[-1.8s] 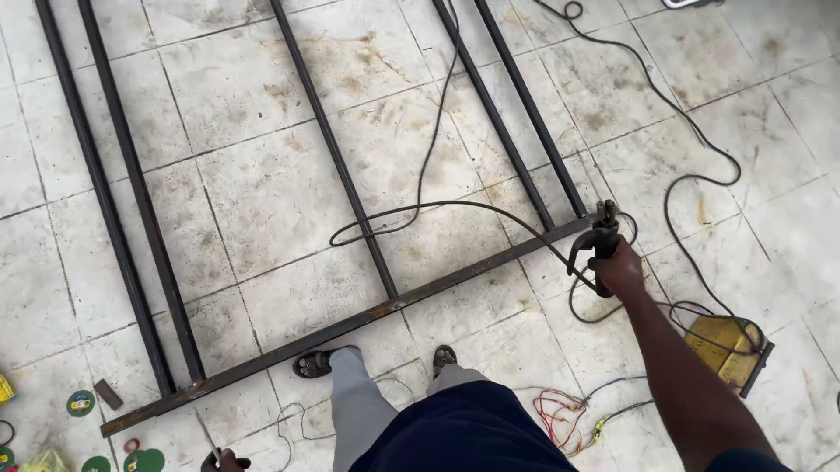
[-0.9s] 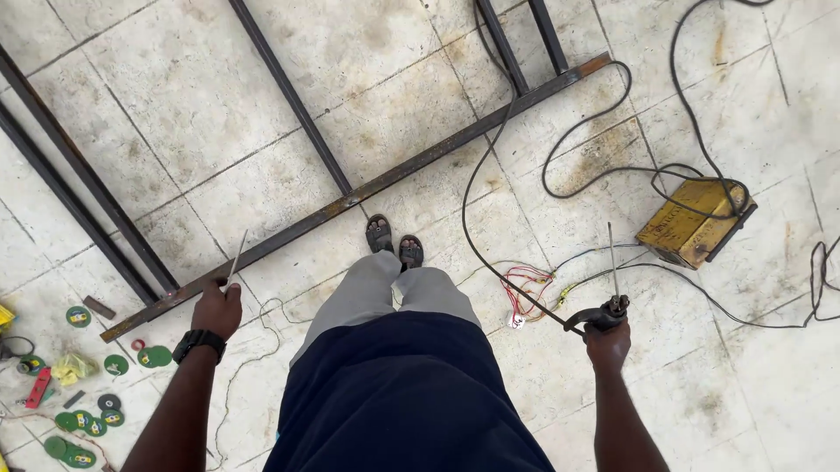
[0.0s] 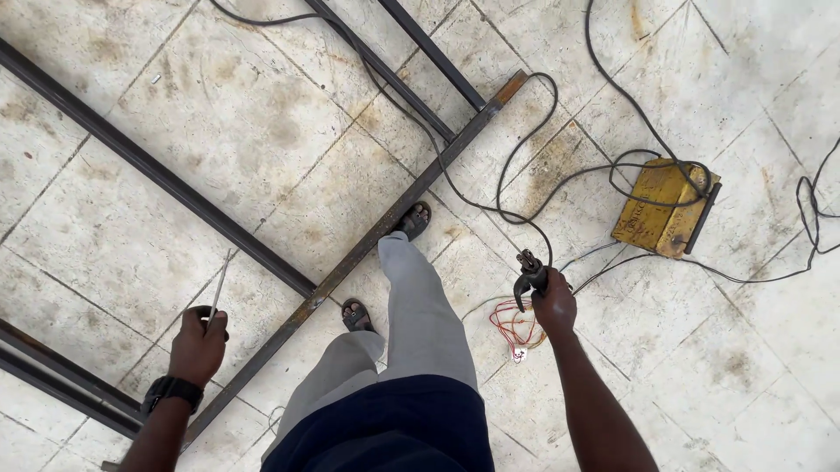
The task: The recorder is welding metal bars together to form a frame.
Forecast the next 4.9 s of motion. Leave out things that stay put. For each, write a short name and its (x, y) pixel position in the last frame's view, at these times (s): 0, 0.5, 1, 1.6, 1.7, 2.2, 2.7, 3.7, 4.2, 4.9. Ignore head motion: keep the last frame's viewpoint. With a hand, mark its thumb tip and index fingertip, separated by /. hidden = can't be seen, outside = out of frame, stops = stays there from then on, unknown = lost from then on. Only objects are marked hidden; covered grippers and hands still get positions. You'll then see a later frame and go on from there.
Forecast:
black welding electrode holder: (534, 277) (517, 200) (333, 251) (321, 295) stops
bunch of thin grey welding rods: (217, 296) (258, 374) (292, 368) (366, 309) stops
left hand: (222, 316)/(211, 318) (263, 377)/(263, 384) (291, 363)/(302, 355) (358, 306)/(365, 295) stops
right hand: (537, 292)/(545, 270) (524, 220)/(518, 184) (354, 252)/(319, 239) (343, 306)/(311, 288) stops

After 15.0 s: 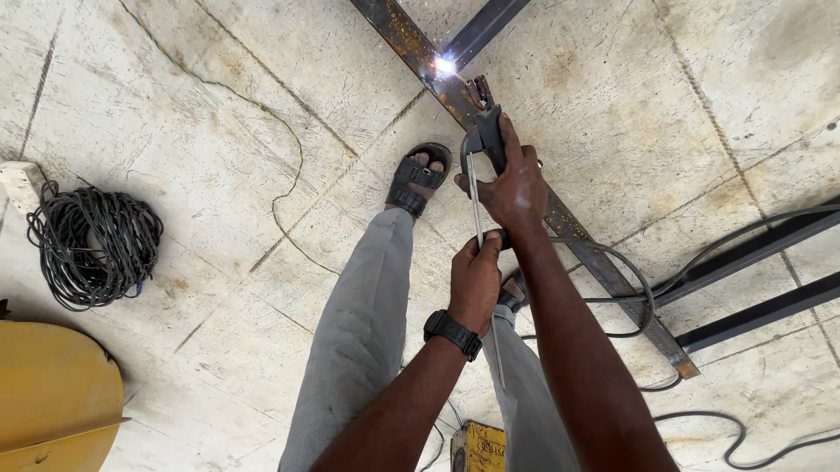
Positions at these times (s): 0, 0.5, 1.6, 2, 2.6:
black welding electrode holder: (490, 132) (582, 153) outside (640, 405) (604, 372)
bunch of thin grey welding rods: (480, 244) (526, 249) (712, 306) (727, 264) (722, 235)
left hand: (493, 237)/(509, 239) (544, 244)/(549, 253) (725, 325)/(705, 315) (725, 274)/(724, 254) (723, 241)/(716, 232)
right hand: (456, 185)/(507, 116) (544, 200)/(618, 138) (554, 467)/outside (609, 389)/(645, 410) (606, 355)/(595, 362)

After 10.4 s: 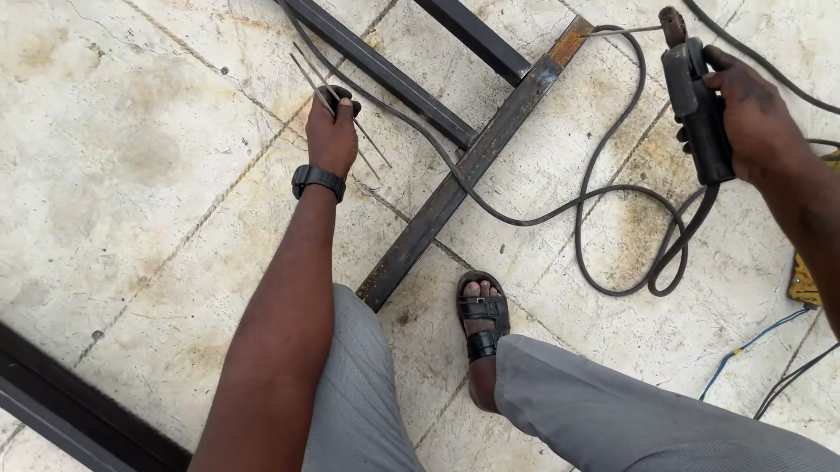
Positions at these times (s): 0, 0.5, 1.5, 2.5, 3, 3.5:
black welding electrode holder: (693, 94) (585, 96) (578, 100) (582, 103) stops
left hand: (344, 99)/(346, 102) (354, 104)/(355, 105) (358, 102)/(358, 102) (355, 101)/(355, 102) (362, 108)/(361, 109) (364, 108)/(362, 109)
right hand: (715, 81)/(709, 52) (554, 149)/(605, 74) (549, 154)/(594, 80) (551, 157)/(605, 82) (551, 156)/(604, 88) (551, 158)/(602, 89)

